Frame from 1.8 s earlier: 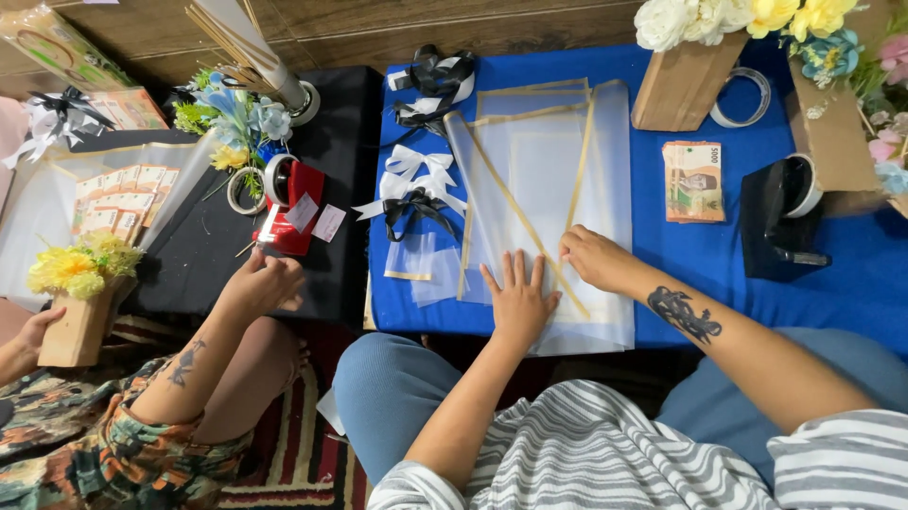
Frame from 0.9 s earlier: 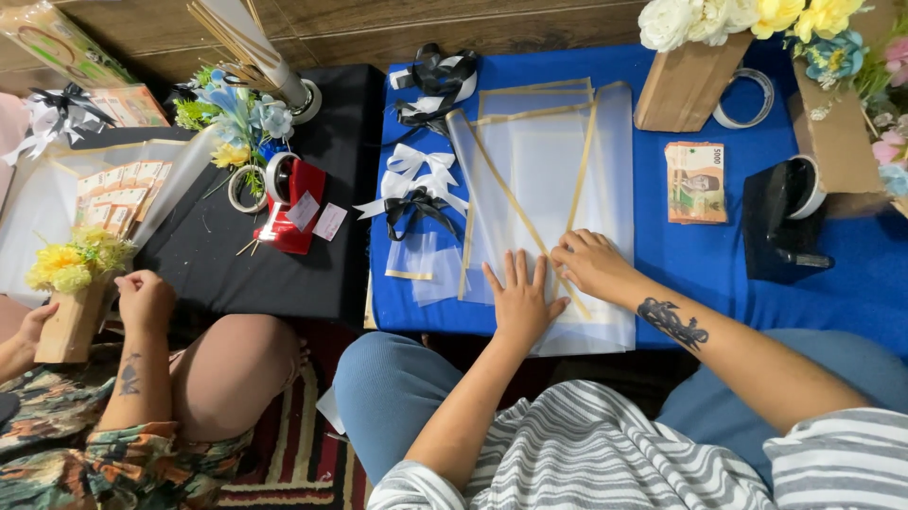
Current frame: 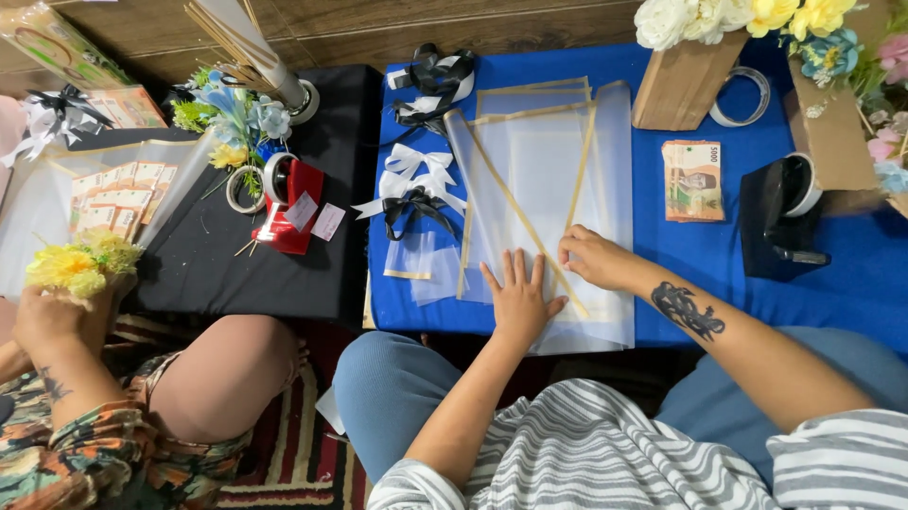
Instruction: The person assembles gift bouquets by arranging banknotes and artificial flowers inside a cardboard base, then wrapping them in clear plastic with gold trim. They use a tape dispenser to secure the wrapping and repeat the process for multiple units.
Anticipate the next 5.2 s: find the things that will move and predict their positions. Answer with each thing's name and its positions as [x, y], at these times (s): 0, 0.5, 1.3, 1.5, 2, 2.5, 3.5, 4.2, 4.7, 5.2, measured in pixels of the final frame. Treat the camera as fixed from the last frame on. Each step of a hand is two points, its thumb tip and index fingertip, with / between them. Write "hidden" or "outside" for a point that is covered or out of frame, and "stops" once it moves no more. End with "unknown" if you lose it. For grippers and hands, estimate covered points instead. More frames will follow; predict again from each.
banknote bouquet with white and yellow flowers on a cardboard base: [698, 42] [698, 42] [698, 42] [698, 42] [698, 42] [698, 42] [718, 11] [569, 242] [560, 246] [555, 249]
left hand: [567, 302]/[541, 256] [567, 301]/[540, 257] [566, 301]/[540, 256] [565, 302]/[540, 256] [565, 301]/[540, 256] [566, 304]/[551, 261] [578, 302]/[552, 260] [549, 297]/[551, 260] [515, 299]/[500, 281] [526, 301]/[503, 299]
right hand: [568, 268]/[569, 265] [566, 280]/[568, 273] [571, 269]/[567, 270] [573, 273]/[569, 280] [564, 274]/[558, 258] [643, 170]/[651, 147] [679, 79]/[739, 91] [598, 304]/[590, 280] [583, 299]/[580, 284] [614, 285]/[631, 286]

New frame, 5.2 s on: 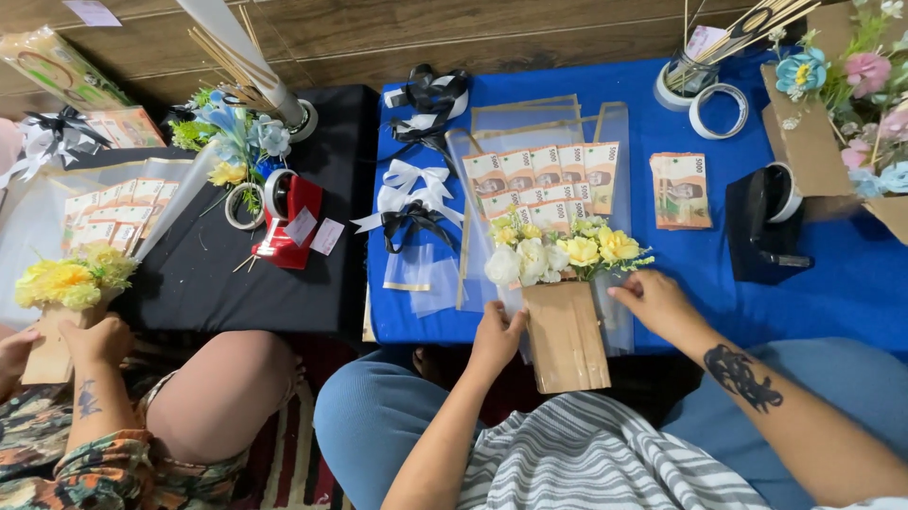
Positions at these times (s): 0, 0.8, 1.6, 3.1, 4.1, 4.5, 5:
banknote bouquet with white and yellow flowers on a cardboard base: [553, 255] [562, 250] [567, 251] [559, 236] [575, 230] [592, 201] [585, 193]
translucent wrapping sheet with gold trim: [543, 231] [547, 228] [548, 226] [552, 217] [558, 175] [577, 138] [573, 132]
left hand: [525, 308]/[501, 308] [534, 299]/[503, 308] [563, 323]/[558, 302] [541, 300]/[543, 298] [569, 310]/[551, 278] [571, 286]/[538, 243] [569, 271]/[542, 227]
right hand: [610, 291]/[626, 292] [615, 294]/[612, 298] [601, 299]/[595, 306] [655, 269]/[626, 286] [597, 318]/[599, 281] [601, 297]/[612, 246] [603, 264]/[603, 219]

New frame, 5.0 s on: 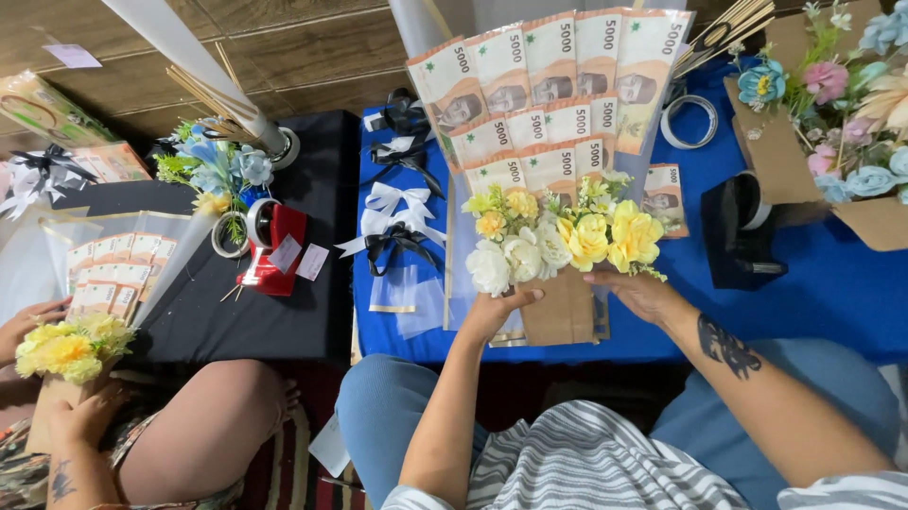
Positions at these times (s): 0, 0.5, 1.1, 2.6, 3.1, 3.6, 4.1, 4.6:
banknote bouquet with white and yellow flowers on a cardboard base: [555, 213] [556, 212] [532, 245] [537, 248] [542, 234] [544, 227] [530, 242] [531, 240]
translucent wrapping sheet with gold trim: [546, 149] [545, 148] [521, 215] [527, 219] [535, 197] [539, 176] [517, 213] [515, 213]
left hand: [549, 286]/[522, 243] [553, 290]/[521, 246] [528, 299]/[519, 295] [531, 314]/[518, 321] [534, 305]/[520, 303] [535, 299]/[501, 286] [530, 308]/[510, 297] [527, 308]/[517, 298]
right hand: [585, 277]/[583, 231] [583, 283]/[594, 227] [563, 287]/[562, 273] [566, 303]/[578, 286] [577, 309]/[586, 284] [574, 307]/[582, 274] [568, 298]/[573, 271] [571, 299]/[578, 283]

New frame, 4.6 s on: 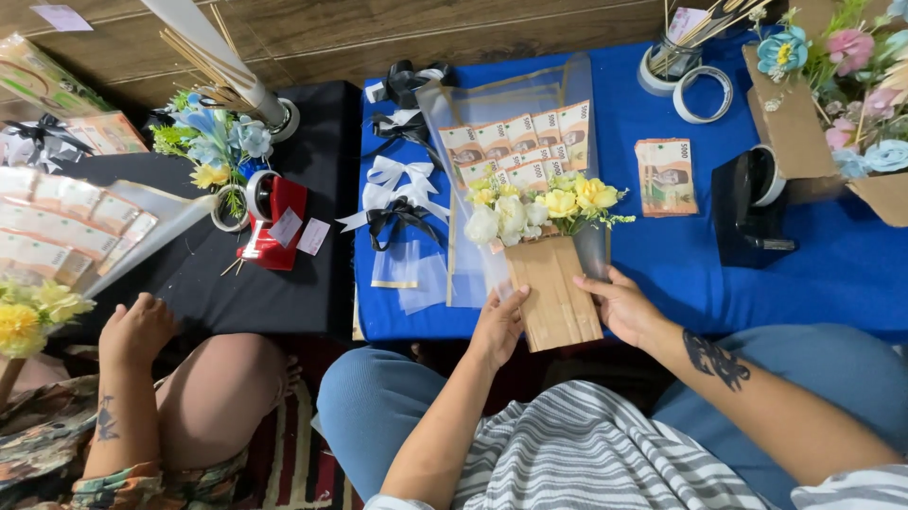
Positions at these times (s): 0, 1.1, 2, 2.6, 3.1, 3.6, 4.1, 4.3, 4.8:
left hand: [531, 286]/[521, 276] [519, 286]/[511, 278] [502, 279]/[489, 270] [499, 277]/[490, 267] [498, 277]/[487, 266] [500, 273]/[477, 249] [514, 261]/[495, 247] [517, 262]/[495, 242] [519, 269]/[497, 256]
right hand: [575, 277]/[583, 261] [575, 285]/[583, 271] [554, 287]/[563, 270] [564, 276]/[562, 272] [566, 265]/[566, 262] [571, 261]/[572, 259] [577, 260]/[577, 237] [572, 261]/[573, 235] [563, 250]/[566, 240]

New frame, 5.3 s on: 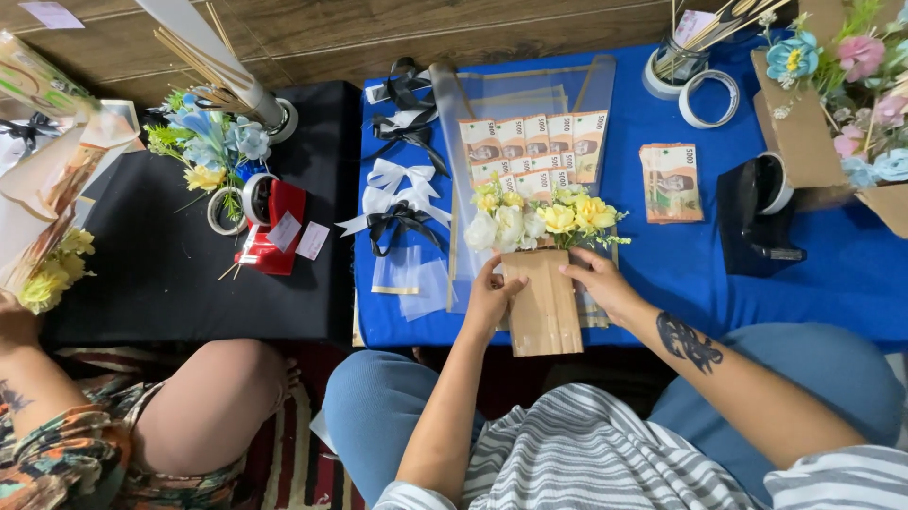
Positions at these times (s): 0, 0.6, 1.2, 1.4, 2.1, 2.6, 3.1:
left hand: [524, 280]/[501, 260] [522, 273]/[502, 260] [457, 244]/[454, 236] [462, 211]/[461, 206] [481, 199]/[481, 201] [474, 187]/[474, 188] [492, 268]/[486, 267]
right hand: [560, 266]/[570, 248] [565, 262]/[570, 248] [655, 198]/[655, 191] [607, 161]/[605, 155] [566, 155]/[559, 152] [603, 148]/[594, 145] [585, 263]/[595, 273]

